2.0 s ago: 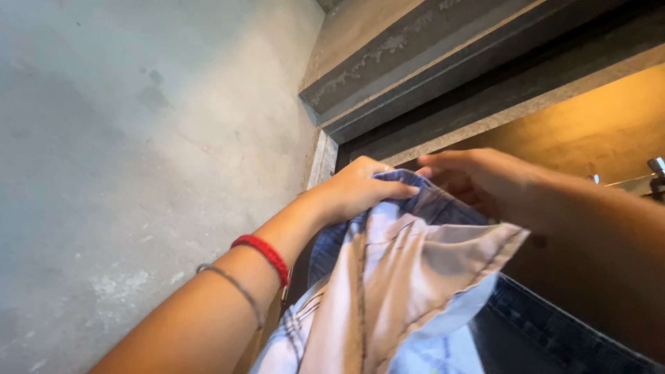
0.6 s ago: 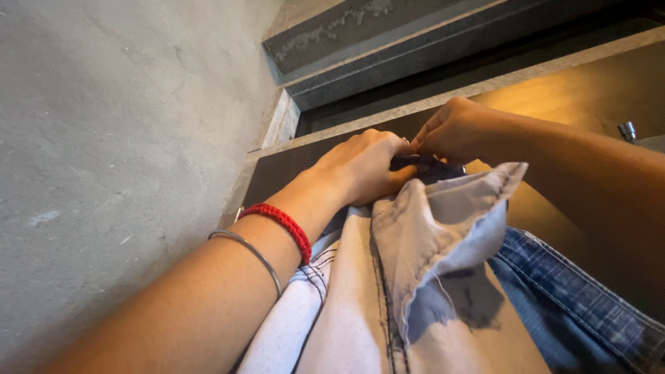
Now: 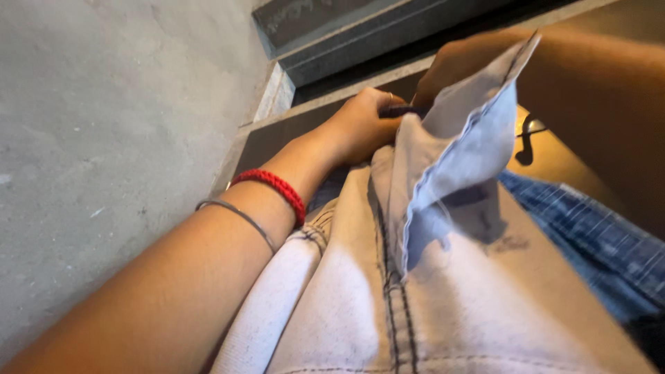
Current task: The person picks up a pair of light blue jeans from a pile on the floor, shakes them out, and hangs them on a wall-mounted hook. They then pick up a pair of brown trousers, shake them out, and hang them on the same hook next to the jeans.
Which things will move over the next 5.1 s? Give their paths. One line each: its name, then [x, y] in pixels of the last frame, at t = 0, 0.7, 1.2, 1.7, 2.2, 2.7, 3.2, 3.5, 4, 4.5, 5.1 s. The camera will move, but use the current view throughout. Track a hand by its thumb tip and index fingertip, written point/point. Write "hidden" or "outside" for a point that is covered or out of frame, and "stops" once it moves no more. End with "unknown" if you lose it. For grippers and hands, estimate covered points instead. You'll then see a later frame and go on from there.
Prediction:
light blue inside-out jeans: [416, 270] [391, 266] [366, 249] [347, 247] [406, 219] [414, 211] [400, 253] [351, 251] [331, 252] [343, 239] [344, 286]
left hand: [416, 123]/[413, 109] [401, 128]/[397, 142] [387, 138]/[395, 124] [379, 134]/[374, 143] [361, 114]/[365, 141] [359, 179]/[334, 202] [287, 146]/[271, 154] [255, 171]/[271, 216] [242, 209]/[274, 241] [178, 153]/[162, 137] [214, 256]/[211, 288]
right hand: [424, 116]/[424, 114] [409, 136]/[415, 135] [404, 131]/[414, 123] [402, 134]/[400, 123] [399, 112]/[390, 103] [453, 192]/[482, 199] [496, 157]/[517, 181] [497, 189]/[519, 190] [354, 217]/[392, 225] [458, 185]/[475, 178] [387, 223]/[424, 230]

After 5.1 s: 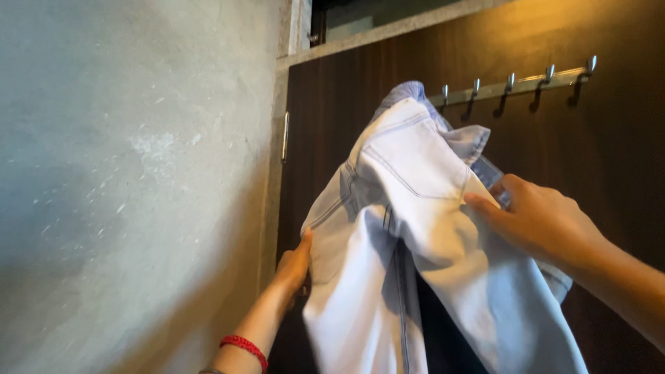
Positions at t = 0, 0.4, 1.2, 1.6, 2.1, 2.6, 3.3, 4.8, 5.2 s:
light blue inside-out jeans: [426, 249] [412, 246] [413, 261] [410, 267] [406, 262] [400, 283] [395, 305] [397, 314] [404, 343]
left hand: [308, 231]/[304, 254] [334, 252]/[338, 263] [418, 286]/[419, 270] [419, 289]/[416, 288] [415, 295]/[437, 301] [415, 307]/[432, 318] [405, 314]/[423, 331] [417, 373]/[405, 363] [404, 367]/[391, 369]
right hand: [470, 201]/[500, 201] [452, 271]/[473, 265] [444, 284]/[450, 273] [444, 290]/[451, 278] [443, 305]/[468, 296] [441, 309]/[455, 312] [438, 315]/[444, 314] outside outside

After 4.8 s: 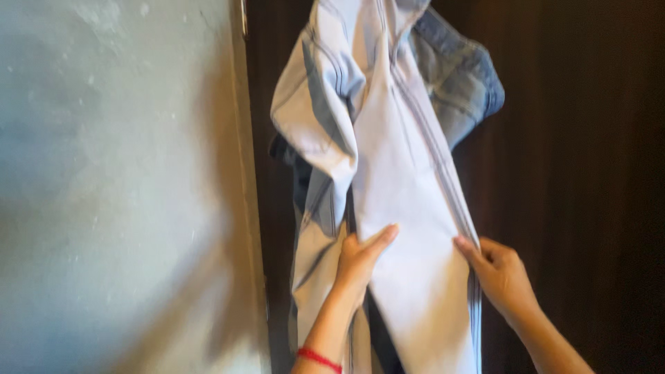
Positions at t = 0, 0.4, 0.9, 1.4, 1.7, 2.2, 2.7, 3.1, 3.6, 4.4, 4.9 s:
light blue inside-out jeans: [384, 187] [389, 212] [382, 177] [393, 128] [366, 87] [350, 77] [377, 55] [370, 62] [358, 89] [355, 89] [358, 116]
left hand: [395, 232]/[391, 228] [388, 230]/[378, 233] [388, 258]/[381, 262] [331, 160]/[305, 163] [319, 97]/[300, 125] [276, 61]/[265, 45] [306, 49]/[284, 21] [307, 53]/[297, 38] [311, 83]/[313, 91] [288, 67]/[273, 77] [299, 88]/[319, 114]
right hand: [457, 238]/[464, 265] [466, 232]/[465, 253] [472, 271]/[467, 289] [455, 208]/[462, 203] [387, 61]/[396, 48] [414, 9]/[437, 4] [434, 7]/outside [309, 2]/outside [341, 61]/[331, 40] [348, 76]/[355, 70] [348, 107]/[322, 64]

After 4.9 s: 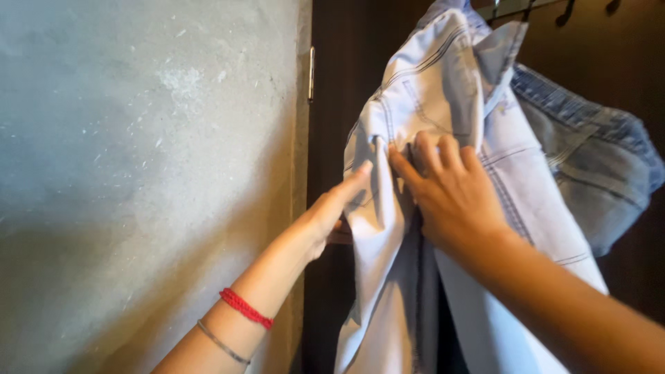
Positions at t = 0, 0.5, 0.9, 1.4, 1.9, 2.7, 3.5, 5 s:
light blue inside-out jeans: [447, 213] [472, 182] [471, 184] [473, 190] [463, 197] [437, 112] [497, 97] [474, 138]
left hand: [365, 171]/[379, 200] [331, 181]/[324, 181] [336, 192]/[327, 206] [409, 281]/[374, 253] [347, 242]/[348, 256] [364, 92]/[347, 61] [467, 36]/[455, 39] [456, 7]/[459, 15]
right hand: [428, 198]/[398, 145] [564, 199]/[500, 148] [557, 274]/[499, 238] [441, 249]/[436, 259] [455, 232]/[483, 222] [456, 50]/outside [482, 39]/[469, 27] [491, 9]/[500, 17]

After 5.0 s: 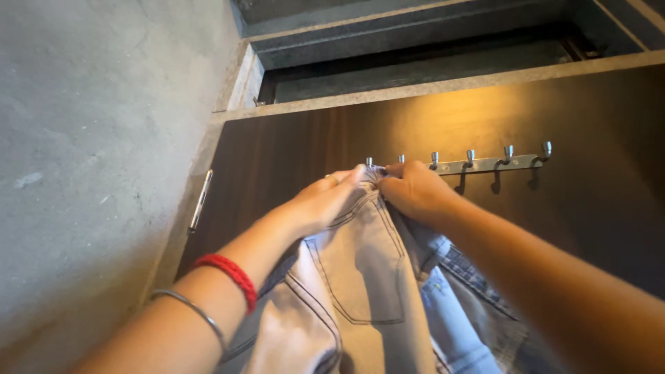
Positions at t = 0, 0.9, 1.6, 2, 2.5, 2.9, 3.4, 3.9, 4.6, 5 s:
light blue inside-out jeans: [359, 291] [355, 285] [342, 295] [335, 310] [299, 312] [284, 329] [265, 336] [260, 335] [351, 351] [284, 349]
left hand: [358, 170]/[357, 175] [319, 191]/[311, 174] [254, 259]/[253, 269] [243, 243]/[233, 220] [190, 294]/[174, 344] [189, 294]/[182, 308] [174, 286]/[159, 289] [161, 297]/[143, 300] [173, 292]/[164, 294] [117, 331]/[121, 373]
right hand: [382, 181]/[386, 188] [399, 197]/[413, 210] [389, 184]/[411, 189] [365, 232]/[381, 211] [343, 287]/[361, 298] [315, 337]/[337, 304] [300, 355]/[322, 334] [317, 359]/[330, 345] [548, 346]/[547, 335] outside

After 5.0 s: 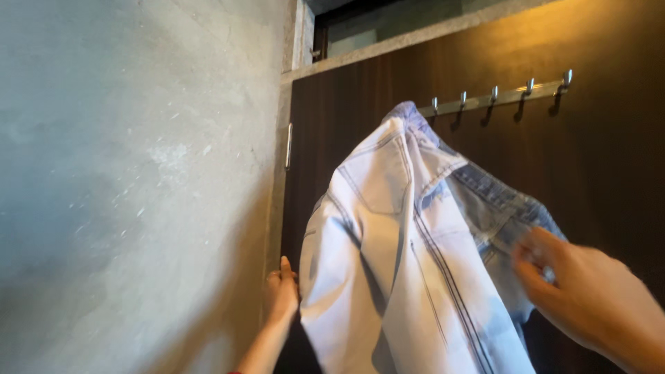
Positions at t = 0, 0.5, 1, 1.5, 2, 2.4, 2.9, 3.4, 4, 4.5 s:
light blue inside-out jeans: [400, 260] [389, 270] [366, 287] [354, 281] [353, 258] [352, 273] [351, 308] [342, 309] [360, 313] [360, 283]
left hand: [285, 258]/[296, 282] [322, 277]/[324, 280] [285, 296]/[284, 300] [293, 342]/[296, 336] [280, 328]/[258, 315] [383, 338]/[386, 327] [387, 341]/[406, 338] [368, 330]/[363, 327] [349, 344]/[348, 330] [328, 353]/[350, 353]
right hand: [520, 270]/[536, 270] [418, 290]/[449, 278] [399, 343]/[428, 298] [398, 339]/[417, 303] [428, 313]/[437, 302] [426, 317]/[428, 320] [410, 348]/[416, 340] [400, 315]/[418, 319] [434, 311]/[443, 326] [447, 362]/outside

